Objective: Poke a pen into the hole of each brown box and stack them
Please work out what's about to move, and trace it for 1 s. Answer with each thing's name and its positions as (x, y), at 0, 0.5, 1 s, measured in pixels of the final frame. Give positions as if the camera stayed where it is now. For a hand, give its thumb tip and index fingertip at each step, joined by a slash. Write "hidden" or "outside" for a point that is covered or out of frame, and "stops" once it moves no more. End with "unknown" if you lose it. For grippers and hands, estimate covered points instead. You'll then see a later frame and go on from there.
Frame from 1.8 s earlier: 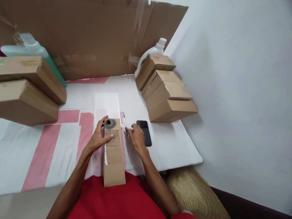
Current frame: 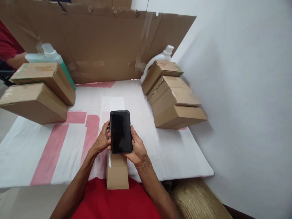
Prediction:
long narrow brown box with white label: hidden (117, 166) (117, 155)
black smartphone: (121, 131) (120, 133) (141, 131)
right hand: (129, 124)/(112, 130) (128, 126)/(112, 131) (144, 127)/(139, 130)

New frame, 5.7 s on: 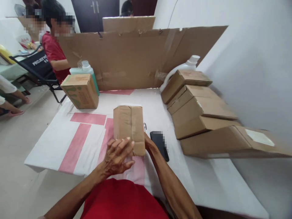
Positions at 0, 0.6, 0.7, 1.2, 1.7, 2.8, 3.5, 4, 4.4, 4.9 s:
plain brown cardboard box: (129, 129) (120, 125) (120, 127) (124, 120) (123, 122) (125, 157) (127, 160) stops
pen: (145, 127) (145, 127) (145, 127) (145, 127) (145, 127) (145, 127) (145, 127) (146, 130) (159, 133) (156, 134)
left hand: (134, 160)/(134, 142) (104, 130)/(108, 116) (100, 124)/(104, 111) (105, 116)/(103, 106) (110, 109)/(109, 104) (130, 128)/(126, 126) (135, 131)/(130, 135) (136, 136)/(131, 133) (139, 141)/(130, 134) (139, 142)/(130, 135)
right hand: (131, 127)/(129, 125) (137, 133)/(132, 125) (138, 136)/(133, 126) (141, 124)/(137, 125) (135, 125)/(136, 116) (135, 130)/(133, 129) (138, 132)/(135, 132) (147, 139)/(146, 140) (149, 128)/(149, 129) (141, 132)/(142, 136)

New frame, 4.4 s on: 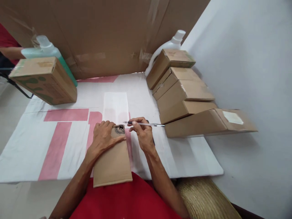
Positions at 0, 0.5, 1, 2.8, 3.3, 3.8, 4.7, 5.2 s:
plain brown cardboard box: (112, 157) (112, 157) (113, 158) (109, 162) (109, 162) (110, 160) (112, 158) (114, 153)
pen: (144, 124) (141, 126) (133, 118) (130, 123) stops
black smartphone: (151, 133) (151, 133) (151, 133) (121, 149) (123, 146) (128, 143) (140, 126) (141, 124)
left hand: (125, 135)/(116, 128) (125, 136)/(115, 129) (125, 135)/(116, 128) (113, 129)/(113, 133) (115, 127)/(114, 135) unknown
right hand: (134, 121)/(135, 122) (126, 127)/(127, 130) (131, 127)/(133, 125) (128, 137)/(111, 144) (129, 135)/(114, 138) (143, 133)/(120, 138) (144, 124)/(145, 122) (121, 185)/(125, 145)

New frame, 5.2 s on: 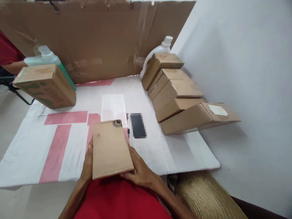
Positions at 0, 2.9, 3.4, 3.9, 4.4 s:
plain brown cardboard box: (111, 150) (188, 148) stops
brown box with green coconut print: (46, 86) (56, 98) (98, 124) (102, 131) (88, 124)
left hand: (90, 145)/(99, 139) (82, 125)/(66, 117) (127, 156)/(125, 134) (65, 111)/(93, 106) (52, 112)/(78, 107)
right hand: (120, 180)/(122, 143) (83, 96)/(81, 95) unknown

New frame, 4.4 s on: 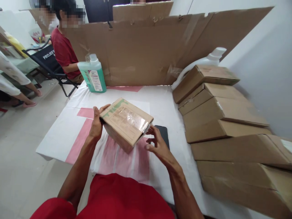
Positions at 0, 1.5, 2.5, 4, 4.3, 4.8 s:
brown box with green coconut print: (126, 123) (130, 158) (133, 159) (135, 159) (136, 160) (138, 163)
left hand: (93, 105)/(110, 105) (116, 136)/(117, 122) (121, 129)/(121, 126) (123, 125)/(123, 126) (126, 128)/(123, 125) (132, 139)/(125, 122)
right hand: (142, 143)/(144, 124) (152, 143)/(140, 154) (151, 140)/(153, 140) (162, 122)/(159, 122) (150, 140)/(150, 143) (140, 124)/(140, 125)

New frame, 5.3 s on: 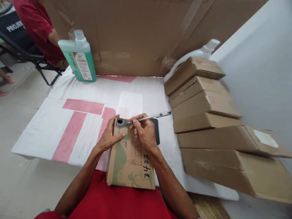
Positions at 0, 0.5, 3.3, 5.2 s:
brown box with green coconut print: (131, 156) (131, 154) (130, 159) (109, 117)
pen: (148, 117) (143, 113) (145, 118) (145, 118)
black smartphone: (155, 131) (155, 131) (141, 128) (152, 132)
left hand: (125, 134)/(118, 116) (123, 132)/(117, 116) (122, 130)/(116, 116) (90, 137)/(89, 125)
right hand: (133, 118)/(133, 120) (145, 124)/(143, 127) (154, 121)/(131, 129) (121, 132)/(123, 118)

